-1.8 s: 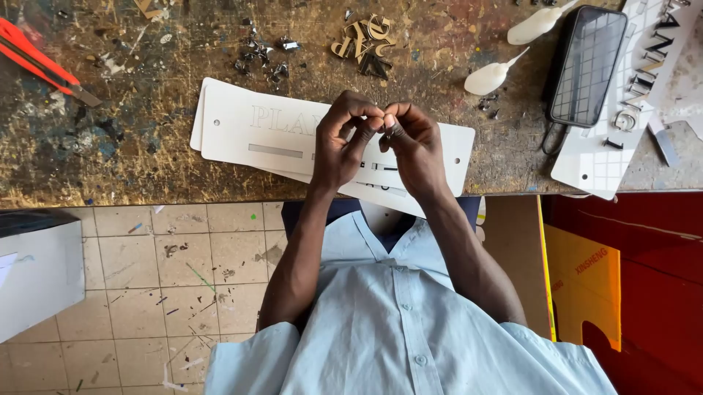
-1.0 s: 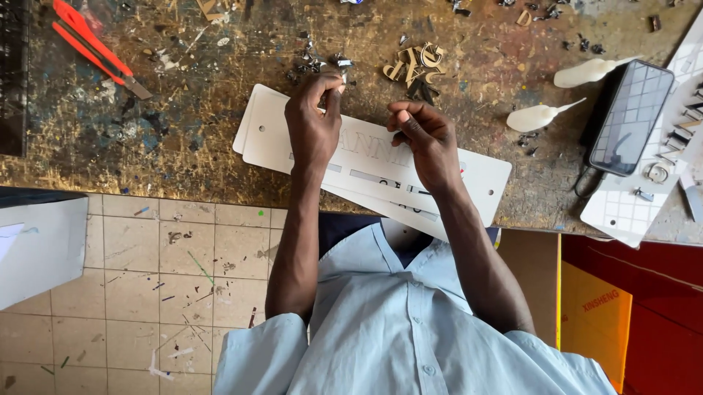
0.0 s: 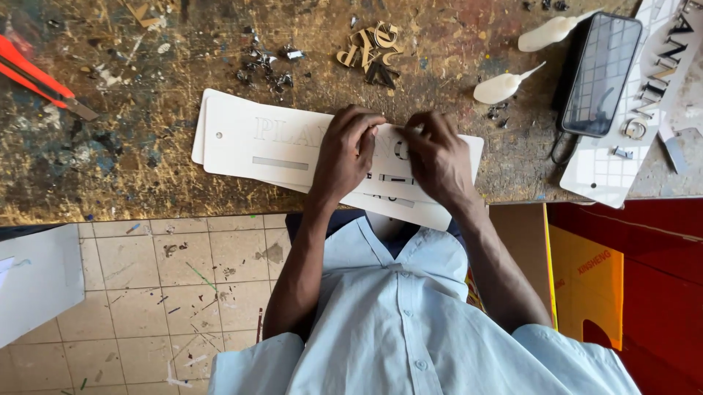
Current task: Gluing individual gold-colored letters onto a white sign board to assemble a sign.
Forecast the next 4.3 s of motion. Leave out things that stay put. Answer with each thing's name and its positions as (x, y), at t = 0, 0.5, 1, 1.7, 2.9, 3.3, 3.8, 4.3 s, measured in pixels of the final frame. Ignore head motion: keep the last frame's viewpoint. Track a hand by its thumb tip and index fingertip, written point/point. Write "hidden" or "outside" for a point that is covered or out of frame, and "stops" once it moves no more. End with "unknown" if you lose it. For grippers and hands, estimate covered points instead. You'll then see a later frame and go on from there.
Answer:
left hand: (373, 129)/(386, 121) (383, 132)/(392, 121) (389, 133)/(393, 125) (397, 134)/(399, 131) (405, 141)/(413, 138) (392, 137)/(397, 144) (403, 143)/(400, 149) (410, 156)/(410, 150)
right hand: (411, 136)/(396, 133) (418, 140)/(417, 127) (425, 147)/(415, 149) (427, 146)/(419, 148) (445, 138)/(440, 134) (428, 145)/(426, 140) (401, 150)/(405, 153) (456, 135)/(452, 137)

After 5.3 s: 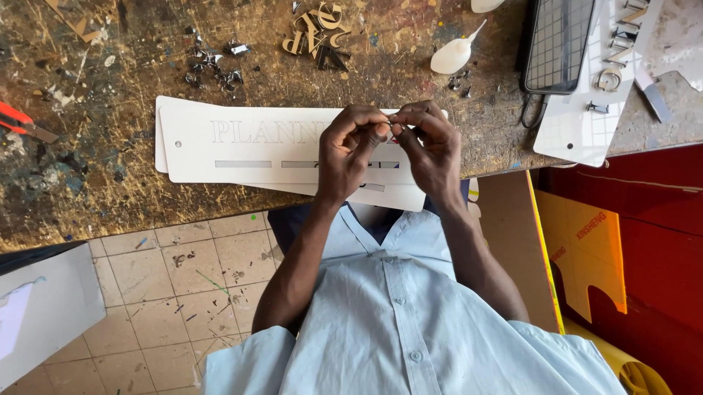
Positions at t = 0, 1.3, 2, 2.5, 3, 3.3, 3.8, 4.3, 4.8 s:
left hand: (384, 127)/(387, 122) (358, 130)/(369, 98) (371, 136)/(374, 114) stops
right hand: (400, 124)/(393, 122) (376, 126)/(377, 120) (392, 123)/(395, 120) (395, 121)/(397, 119) (406, 116)/(398, 115) (402, 125)/(393, 130) (401, 125)/(395, 130) (408, 122)/(400, 129) (401, 125)/(396, 128)

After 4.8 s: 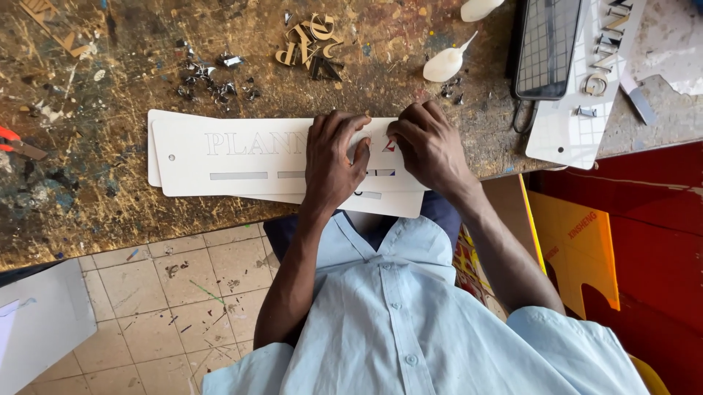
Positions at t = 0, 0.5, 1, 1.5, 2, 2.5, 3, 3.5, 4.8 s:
white sign board with PLANNING 2 outline: (299, 156) (299, 157) (298, 156) (298, 156) (298, 155) (298, 155) (294, 160) (318, 171) (334, 163)
white sign board with black lettering: (289, 176) (289, 176) (289, 176) (289, 176) (289, 176) (289, 176) (288, 173) (317, 179) (329, 170)
left hand: (364, 141)/(370, 123) (363, 142)/(370, 124) (364, 141)/(371, 124) (364, 142)/(369, 124) (328, 136)/(332, 119) (292, 146)/(284, 138) (267, 149)/(259, 135) (327, 214)/(321, 139) (301, 175)/(290, 141)
right hand: (395, 133)/(391, 135) (400, 149)/(398, 148) (393, 147)/(390, 147) (399, 144)/(400, 144) (366, 115)/(364, 114) (261, 97)/(267, 98) (309, 224)/(291, 137) (348, 211)/(315, 156) (339, 195)/(351, 144)

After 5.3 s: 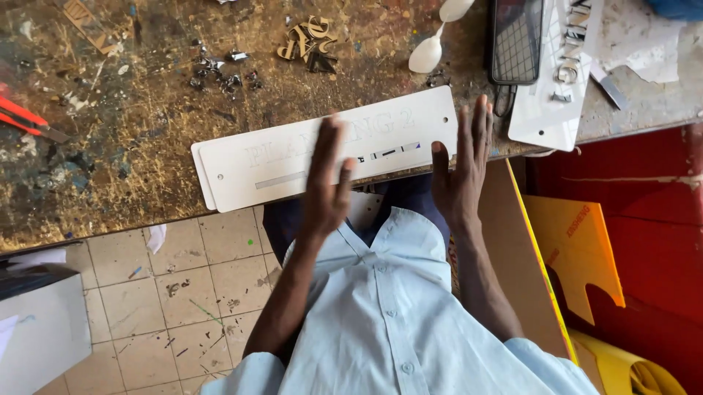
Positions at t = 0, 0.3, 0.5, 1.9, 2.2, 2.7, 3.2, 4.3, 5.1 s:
gold letter N: (321, 63) (321, 63) (321, 63) (321, 63) (321, 63) (318, 61) (316, 126) (360, 127) (360, 126)
left hand: (349, 158)/(342, 120) (477, 231)/(484, 152) (381, 174)/(393, 161) (371, 151)/(358, 111) (286, 104)/(285, 96) (222, 125)/(225, 116) (282, 143)/(275, 121) (348, 137)/(341, 118) (352, 139)/(348, 118)
right hand: (432, 145)/(462, 107) (490, 175)/(489, 126) (389, 187)/(390, 148) (367, 166)/(359, 150) (373, 127)/(381, 126) (333, 78)/(326, 50) (327, 126)/(320, 118) (364, 136)/(366, 115) (365, 136)/(366, 113)

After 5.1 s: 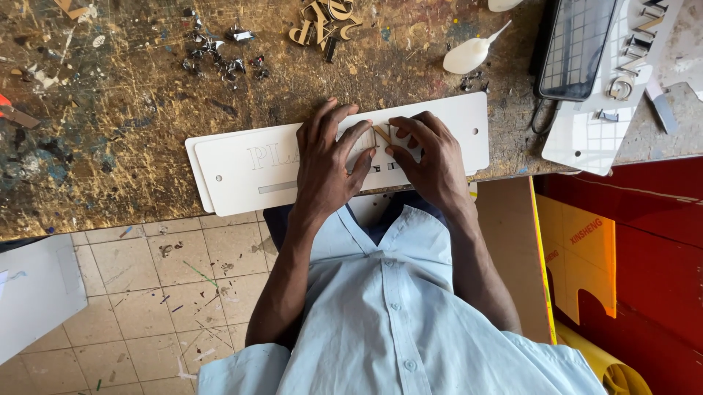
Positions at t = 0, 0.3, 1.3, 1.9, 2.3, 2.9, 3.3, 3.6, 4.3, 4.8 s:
gold letter I: (330, 49) (330, 49) (316, 66) (357, 105) (365, 137) stops
gold letter A: (319, 24) (319, 24) (319, 24) (319, 24) (319, 24) (319, 24) (319, 24) (316, 19) (321, 135) (295, 159)
left hand: (373, 149)/(371, 126) (371, 151)/(367, 114) (328, 68)/(316, 46) (340, 114)/(340, 87) (281, 137)/(282, 121) (285, 138)/(286, 122) (307, 84)/(304, 67) (320, 42)/(313, 16) (311, 144)/(313, 122) (289, 172)/(288, 139)
right hand: (388, 147)/(392, 121) (387, 147)/(392, 118) (381, 100)/(377, 86) (356, 120)/(359, 89) (362, 148)/(361, 125) (368, 152)/(361, 128) (370, 125)/(366, 91) (382, 109)/(381, 79) (330, 144)/(325, 134) (313, 165)/(306, 162)

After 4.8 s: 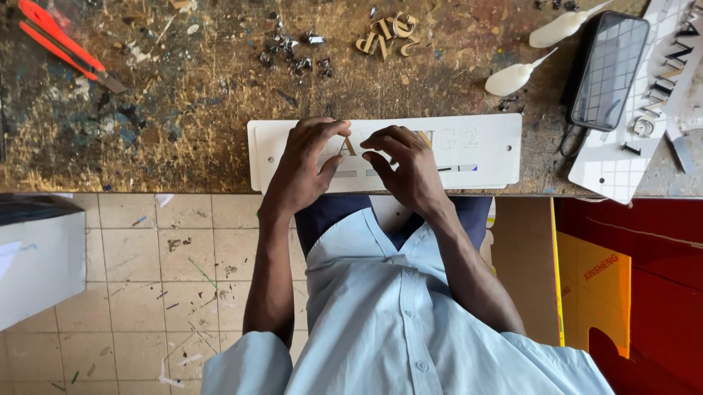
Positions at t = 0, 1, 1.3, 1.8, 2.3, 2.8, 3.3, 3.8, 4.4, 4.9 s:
gold letter P: (366, 43) (366, 43) (366, 43) (362, 51) (359, 59) (337, 90) (312, 124) (301, 143) (308, 146) (311, 147)
gold letter N: (382, 46) (382, 46) (382, 46) (382, 52) (375, 60) (383, 79) (391, 101) (398, 106) (403, 116) (433, 125)
left hand: (340, 158)/(349, 125) (375, 96)/(372, 70) (393, 60)/(370, 19) (383, 66)/(372, 53) (373, 63)/(360, 61) (357, 71)/(366, 40) (317, 129)/(328, 115) (311, 158)/(300, 130) (305, 162)/(307, 140) (311, 159)/(305, 131)
right hand: (367, 151)/(362, 147) (389, 133)/(385, 126) (403, 66)/(413, 41) (393, 71)/(394, 53) (379, 76)/(376, 52) (394, 70)/(386, 53) (395, 106)/(388, 87) (402, 116)/(394, 93) (407, 128)/(399, 103) (426, 142)/(433, 110)

